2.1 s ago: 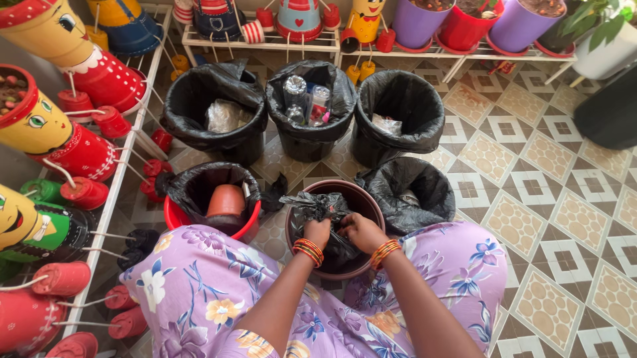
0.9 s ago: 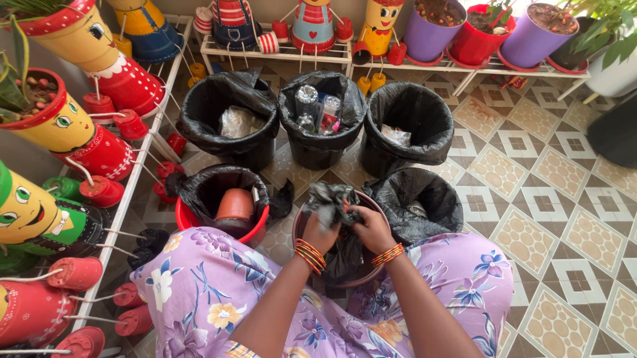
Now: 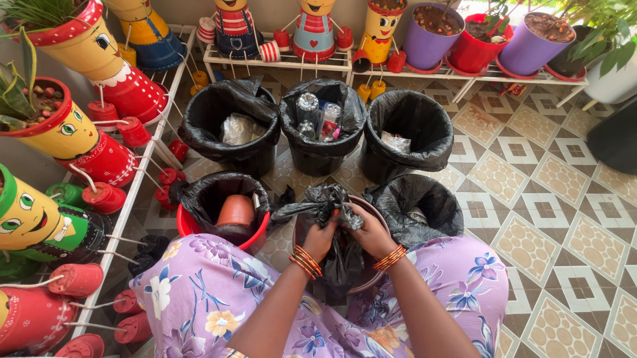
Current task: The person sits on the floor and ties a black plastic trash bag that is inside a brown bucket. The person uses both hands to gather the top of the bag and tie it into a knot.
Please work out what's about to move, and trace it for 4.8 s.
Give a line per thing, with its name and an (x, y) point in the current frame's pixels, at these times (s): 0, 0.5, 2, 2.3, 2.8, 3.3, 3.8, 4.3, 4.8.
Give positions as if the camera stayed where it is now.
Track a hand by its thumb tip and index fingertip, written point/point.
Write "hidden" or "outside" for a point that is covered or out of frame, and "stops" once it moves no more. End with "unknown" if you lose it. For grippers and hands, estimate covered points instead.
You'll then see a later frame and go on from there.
black plastic trash bag: (336, 234) (339, 234) (341, 238) (338, 248) (331, 236) (348, 229) (339, 245) stops
left hand: (336, 218)/(340, 222) (338, 229)/(345, 227) (359, 250)/(358, 225) (345, 238)/(346, 223) (335, 223)/(335, 212) (328, 243)/(333, 222) (334, 217)/(344, 212) (327, 212)/(340, 201) (325, 212)/(338, 201)
right hand: (346, 231)/(342, 206) (354, 224)/(348, 208) (350, 234)/(345, 223) (349, 232)/(341, 214) (345, 217)/(349, 203) (314, 248)/(308, 240) (351, 218)/(352, 207) (360, 225)/(358, 220) (363, 219)/(364, 212)

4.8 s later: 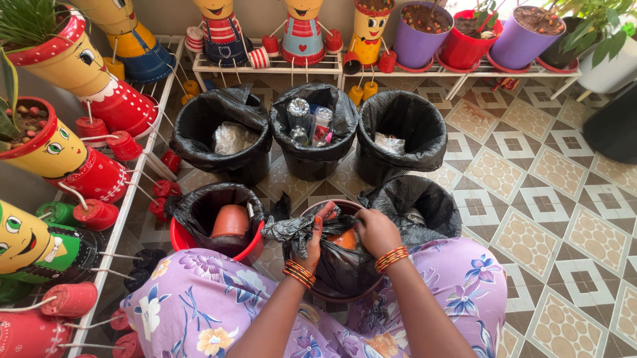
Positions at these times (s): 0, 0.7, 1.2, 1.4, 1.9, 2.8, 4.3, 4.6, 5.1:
left hand: (317, 217)/(331, 205) (326, 222)/(339, 210) (338, 231)/(341, 228) (345, 240)/(345, 233) (334, 227)/(333, 227) (338, 228)/(337, 227) (328, 227)/(328, 225) (327, 227)/(324, 225) (315, 217)/(332, 216)
right hand: (357, 223)/(357, 215) (339, 226)/(341, 221) (343, 225)/(347, 223) (340, 227)/(343, 228) (349, 226)/(350, 219) (350, 228)/(350, 219) (371, 223)/(365, 215) (375, 210)/(374, 201) (335, 252)/(351, 248)

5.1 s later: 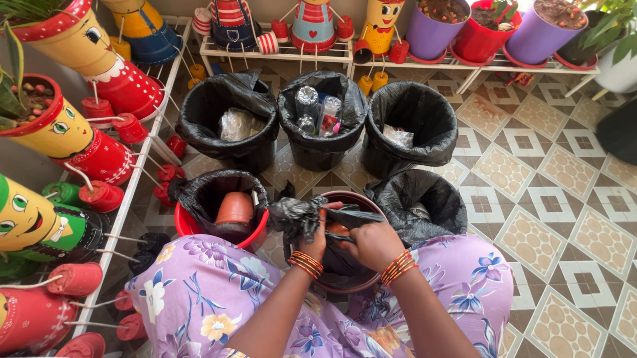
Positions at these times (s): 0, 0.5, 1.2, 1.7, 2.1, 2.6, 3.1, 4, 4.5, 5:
black plastic trash bag: (331, 239) (336, 246) (343, 247) stops
left hand: (321, 210)/(339, 209) (334, 224)/(333, 222) (351, 239)/(354, 230) (349, 232)/(349, 229) (348, 232)/(347, 229) (351, 238)/(351, 230) (350, 234)/(350, 227) (346, 227)/(342, 220) stops
right hand: (341, 245)/(357, 242) (349, 223)/(353, 220) (352, 223)/(347, 220) (358, 222)/(357, 216) (360, 221)/(358, 214) (355, 225)/(355, 218) (359, 224)/(360, 218) (356, 226)/(353, 218) (356, 224)/(355, 211) (351, 222)/(351, 214)

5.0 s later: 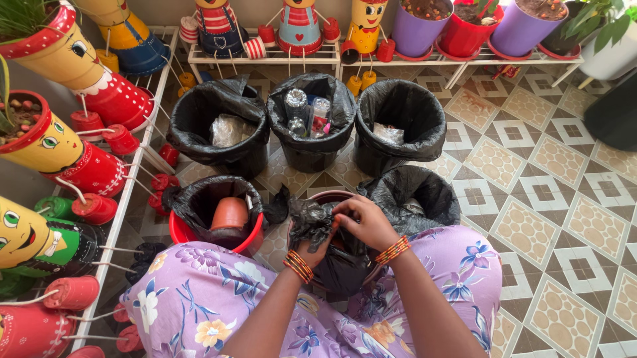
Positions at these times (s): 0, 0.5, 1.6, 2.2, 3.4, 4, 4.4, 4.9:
left hand: (337, 227)/(336, 221) (337, 227)/(336, 221) (322, 216)/(338, 213) (331, 226)/(334, 224) (335, 227)/(338, 223) (334, 227)/(336, 227) stops
right hand: (339, 220)/(338, 212) (339, 218)/(337, 212) (352, 220)/(347, 214) (336, 221)/(335, 213) (340, 218)/(338, 214) (338, 220)/(336, 216) (332, 238)/(341, 221) (343, 207)/(344, 202)

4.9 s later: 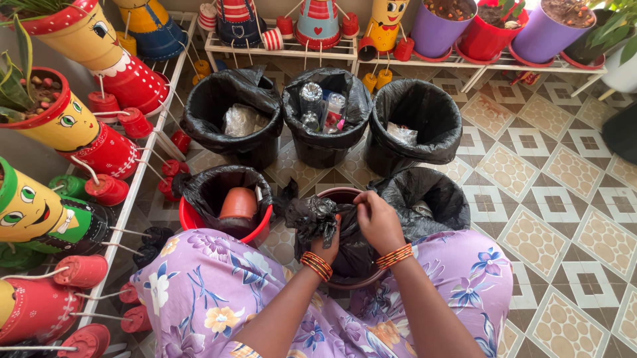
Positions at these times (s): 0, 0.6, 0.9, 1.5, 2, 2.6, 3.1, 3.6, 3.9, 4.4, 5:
black plastic trash bag: (338, 237) (341, 243) (340, 240) (337, 238) (338, 239) (340, 240) (319, 229) (323, 230) (334, 229) (344, 233) (369, 247)
left hand: (339, 222)/(339, 222) (344, 224)/(344, 219) (343, 222)/(344, 219) (334, 209)/(349, 205) (337, 213)/(341, 212) (336, 220)/(340, 221) (321, 211)/(333, 218) (354, 225)/(354, 208) (382, 248)/(382, 231) (392, 284)/(411, 262) (347, 232)/(338, 196)
right hand: (358, 205)/(358, 199) (348, 214)/(340, 209) (349, 216)/(348, 210) (340, 229)/(350, 222) (345, 215)/(344, 210) (349, 220)/(342, 209) (332, 264)/(346, 209) (338, 227)/(341, 206) (346, 224)/(344, 206) (352, 214)/(349, 199) (347, 220)/(340, 201)

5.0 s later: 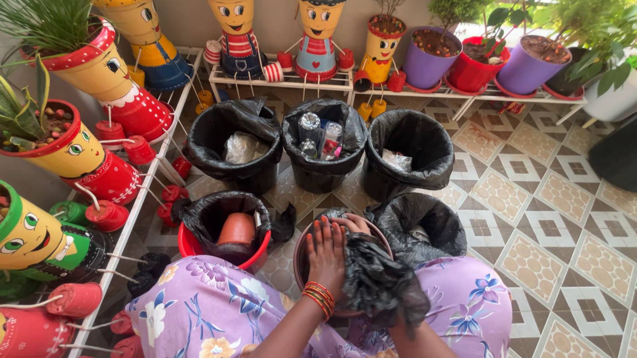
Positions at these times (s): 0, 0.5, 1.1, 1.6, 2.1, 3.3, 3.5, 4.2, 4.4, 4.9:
black plastic trash bag: (366, 268) (328, 272) (337, 255) (347, 239) (341, 263) (348, 251) (361, 260) (358, 261) (376, 250) (374, 243)
left hand: (345, 253)/(335, 217) (340, 247)/(312, 221) (329, 232)/(322, 227) (329, 238)/(325, 224) (329, 234)/(332, 225) (353, 253)/(338, 226) (365, 263)/(358, 234) (370, 278)/(385, 249) (358, 269)/(334, 211) (363, 278)/(341, 230)
right hand: (345, 241)/(337, 222) (317, 277)/(316, 248) (306, 290)/(300, 276) (349, 225)/(353, 223) (333, 297)/(333, 233) (343, 273)/(339, 237) (370, 246)/(357, 231) (373, 247)/(358, 239) (360, 232)/(354, 234) (343, 247)/(343, 239)

